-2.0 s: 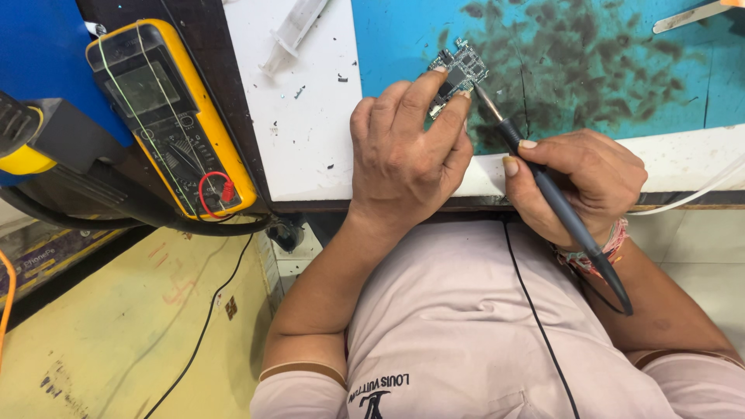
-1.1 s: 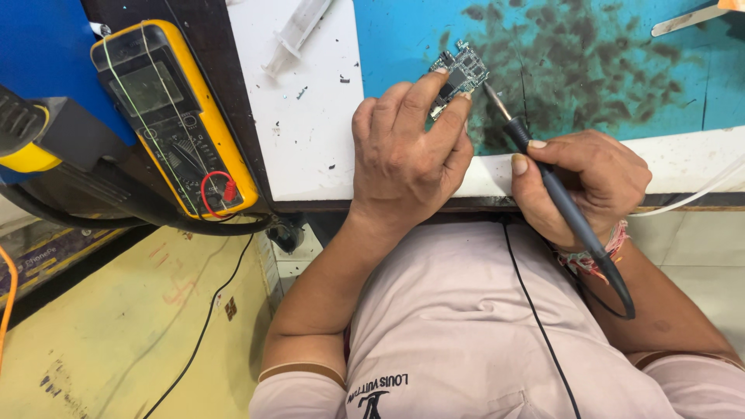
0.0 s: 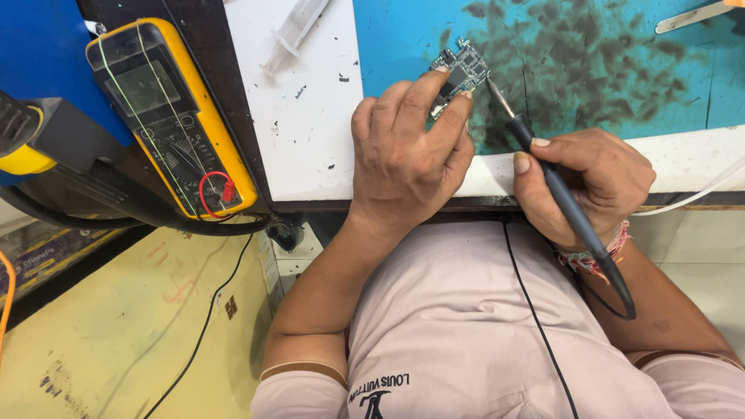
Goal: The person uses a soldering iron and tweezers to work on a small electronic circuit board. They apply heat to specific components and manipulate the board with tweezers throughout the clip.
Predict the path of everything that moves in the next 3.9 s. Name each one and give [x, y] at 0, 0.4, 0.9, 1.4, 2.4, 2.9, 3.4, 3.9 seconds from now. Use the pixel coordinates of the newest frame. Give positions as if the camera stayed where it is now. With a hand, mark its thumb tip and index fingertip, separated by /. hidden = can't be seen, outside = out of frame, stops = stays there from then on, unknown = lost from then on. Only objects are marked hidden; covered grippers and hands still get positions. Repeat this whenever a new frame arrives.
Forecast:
soldering iron: [559, 191] [589, 191] [679, 179] [717, 174] [682, 177] [692, 137] [704, 151] [578, 194]
left hand: [457, 122]/[462, 94] [460, 122]/[465, 91] [461, 121]/[467, 91] [460, 120]/[466, 93] [464, 130]/[468, 105] [463, 137]/[466, 103] stops
right hand: [523, 151]/[543, 147] [554, 156]/[573, 146] [634, 149]/[658, 137] [690, 125]/[710, 119] [652, 127]/[672, 117] [656, 90]/[675, 84] [664, 100]/[687, 92] [530, 152]/[550, 141]

